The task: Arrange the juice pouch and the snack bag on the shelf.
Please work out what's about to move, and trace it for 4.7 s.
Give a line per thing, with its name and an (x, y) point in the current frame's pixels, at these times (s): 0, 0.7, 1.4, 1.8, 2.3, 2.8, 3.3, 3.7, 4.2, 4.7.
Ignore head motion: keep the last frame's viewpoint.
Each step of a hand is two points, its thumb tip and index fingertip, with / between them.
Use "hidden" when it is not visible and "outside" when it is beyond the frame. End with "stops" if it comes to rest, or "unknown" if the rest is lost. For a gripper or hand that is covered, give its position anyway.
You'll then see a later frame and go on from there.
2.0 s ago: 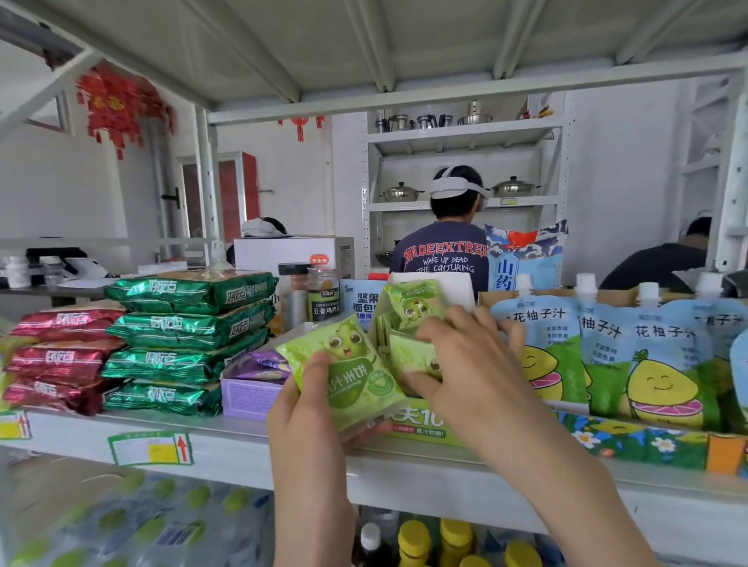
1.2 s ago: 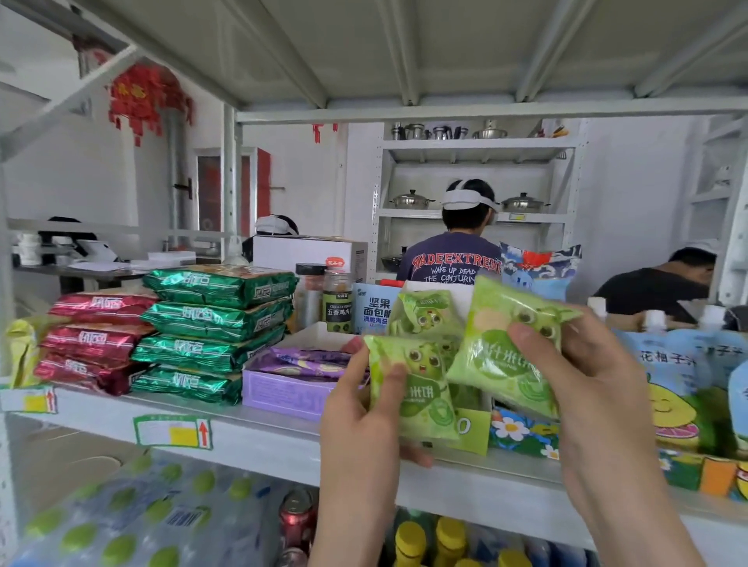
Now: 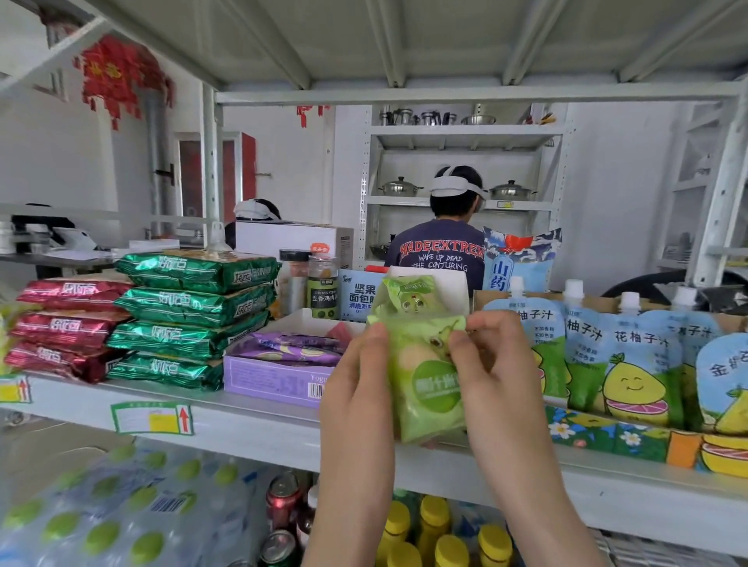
bunch of green snack packets: (418, 383) (296, 356) (287, 356) (274, 356) (309, 354) (356, 366) (370, 368) (377, 358) (423, 381) (285, 335)
green snack packet: (427, 376) (290, 347) (280, 345) (268, 347) (310, 347) (356, 359) (369, 361) (377, 351) hidden hidden
green snack packet: hidden (394, 359) (396, 368) (401, 371) (450, 332) (488, 342) (498, 329) (526, 346) (445, 358) (288, 325)
left hand: (384, 324)/(421, 329) (272, 323)/(283, 344) (257, 320)/(271, 336) (248, 323)/(265, 335) (283, 314)/(299, 330) (330, 326)/(344, 339) (342, 326)/(354, 334) (342, 313)/(360, 322) (382, 283)/(417, 299) (296, 309)/(265, 311)
right hand: (453, 331)/(458, 326) (414, 333)/(410, 332) (378, 373)/(398, 367) (400, 380)/(409, 368) (469, 315)/(469, 293) (514, 334)/(527, 320) (507, 330)/(529, 310) (549, 321)/(556, 321) (480, 315)/(478, 337) (458, 306)/(452, 318)

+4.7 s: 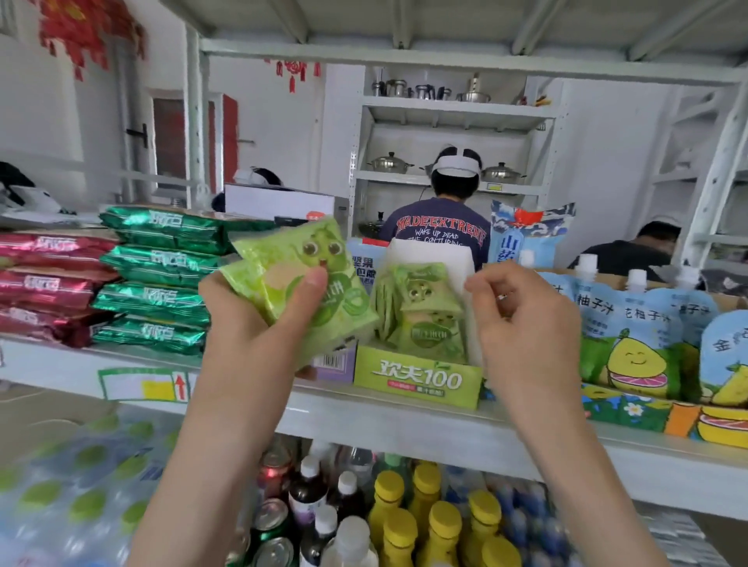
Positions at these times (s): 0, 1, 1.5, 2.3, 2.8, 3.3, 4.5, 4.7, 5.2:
bunch of green snack packets: (300, 298) (285, 312) (328, 329) (354, 316) (339, 307) (384, 310) (419, 330) (445, 331) (518, 380)
green snack packet: (307, 286) (277, 297) (326, 315) (358, 300) (343, 296) (391, 300) (432, 331) (455, 338) hidden
green snack packet: (423, 289) (424, 269) (480, 299) (509, 298) (551, 308) (569, 310) (538, 344) (513, 366) (531, 395)
left hand: (315, 270)/(277, 273) (283, 278)/(269, 283) (330, 301)/(321, 297) (356, 284)/(352, 290) (345, 284)/(287, 272) (383, 294)/(347, 296) (439, 325)/(455, 314) (470, 311)/(496, 363) (563, 382)/(546, 354)
right hand: (478, 276)/(470, 288) (461, 245)/(455, 255) (503, 336)/(516, 324) (542, 333)/(544, 343) (542, 351)/(604, 322) (571, 357)/(550, 280) (587, 329)/(566, 375) (553, 335)/(538, 392) (606, 308)/(567, 320)

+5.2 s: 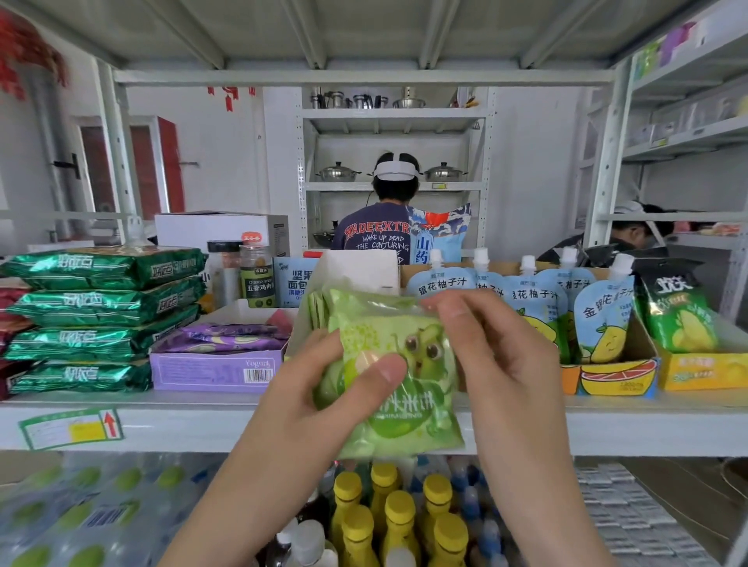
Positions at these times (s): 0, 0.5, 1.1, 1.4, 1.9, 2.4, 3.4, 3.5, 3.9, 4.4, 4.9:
bunch of green snack packets: (386, 368) (410, 391) (398, 382) (399, 380) (342, 352) (335, 344) (371, 447) (372, 481) (286, 509) (322, 438) (301, 515)
green snack packet: (397, 380) (419, 411) (410, 402) (412, 409) (344, 340) (335, 336) (374, 440) (375, 471) (442, 560) outside outside
left hand: (413, 365)/(413, 343) (422, 407)/(427, 379) (419, 393)/(429, 372) (429, 410)/(427, 386) (332, 315)/(362, 329) (319, 315)/(345, 330) (364, 431)/(382, 472) (353, 474)/(380, 474) (303, 510)/(316, 492) (312, 438)/(324, 428) (304, 533)/(316, 523)
right hand: (447, 298)/(424, 312) (465, 298)/(459, 352) (426, 341)/(421, 352) (445, 341)/(425, 351) (403, 338)/(400, 422) (374, 361)/(385, 407) (390, 446)/(379, 425) (386, 488)/(378, 466) outside/(449, 547) outside outside

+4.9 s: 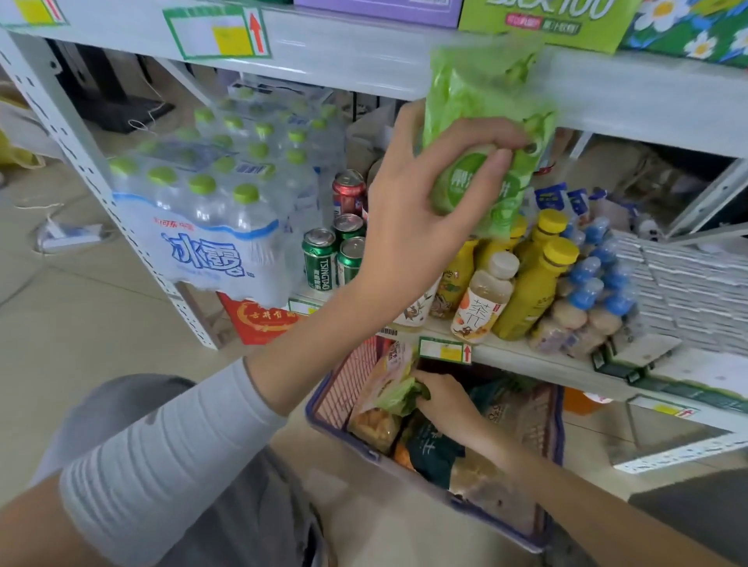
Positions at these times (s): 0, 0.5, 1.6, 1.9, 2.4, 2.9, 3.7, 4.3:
bunch of green snack packets: (485, 140) (439, 333) (501, 145) outside outside outside outside outside
green snack packet: (401, 388) (400, 430) hidden hidden hidden hidden hidden hidden
left hand: (484, 159)/(500, 151) (435, 364)/(443, 364) (509, 158)/(530, 148) outside outside outside outside outside
right hand: (418, 399)/(401, 378) (415, 428)/(414, 432) (382, 319)/(382, 333) (571, 40)/(487, 110) outside outside outside outside

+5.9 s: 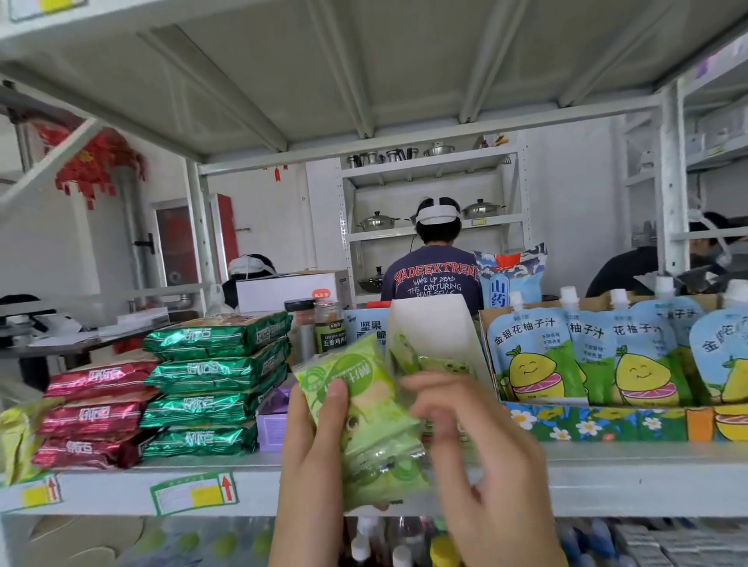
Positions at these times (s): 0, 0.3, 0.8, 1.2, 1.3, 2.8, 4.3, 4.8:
bunch of green snack packets: (365, 423) (345, 415) (352, 419) (336, 418) (335, 418) (441, 436) (354, 425) (436, 435)
green snack packet: (354, 397) (335, 392) (344, 395) (325, 395) (325, 395) hidden hidden hidden
green snack packet: hidden (436, 382) (428, 393) (421, 390) (413, 386) (441, 400) (357, 394) hidden
green snack packet: hidden hidden hidden hidden hidden hidden (503, 342) (436, 396)
left hand: (396, 397)/(377, 370) (312, 372)/(272, 361) (327, 376)/(283, 361) (302, 375)/(256, 376) (303, 376)/(257, 377) (442, 378)/(405, 358) (329, 374)/(280, 364) unknown
right hand: (437, 429)/(409, 427) (448, 358)/(448, 366) (452, 395)/(436, 373) (431, 392)/(424, 358) (426, 393)/(410, 366) (441, 381)/(430, 333) (494, 372)/(487, 353) (496, 421)/(434, 370)

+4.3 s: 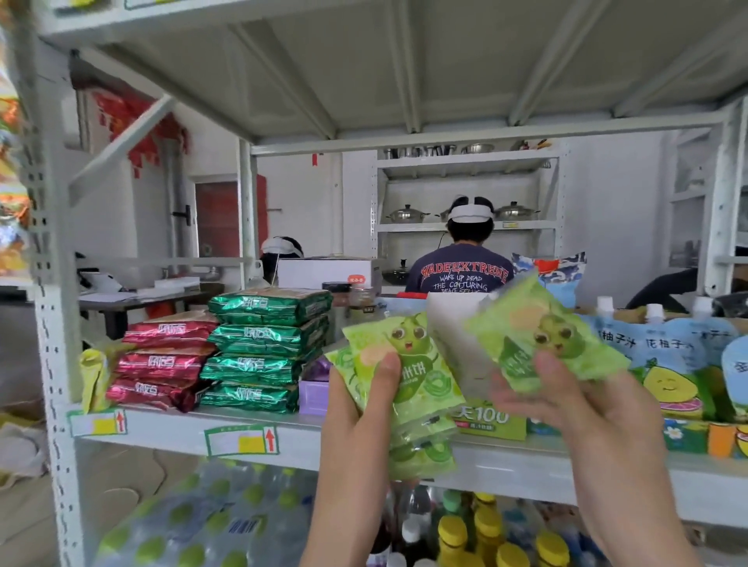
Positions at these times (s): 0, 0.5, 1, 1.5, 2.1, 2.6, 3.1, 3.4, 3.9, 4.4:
bunch of green snack packets: (397, 395) (473, 411) (478, 392) (409, 375) (378, 368) (388, 373) (389, 320) (460, 280) (469, 330) (463, 343)
green snack packet: (543, 337) (475, 378) (463, 374) (398, 357) (367, 351) (382, 354) (359, 296) hidden hidden hidden
green snack packet: hidden hidden hidden (455, 356) (454, 293) (481, 303) (426, 307) (470, 268) (472, 323) (465, 340)
right hand: (533, 362)/(528, 345) (526, 408)/(479, 354) (583, 412)/(542, 354) (469, 350)/(446, 348) (497, 304)/(468, 281) (494, 311)/(494, 305) (441, 307)/(432, 286) (478, 269)/(475, 246) (477, 336)/(501, 294) (492, 354)/(492, 297)

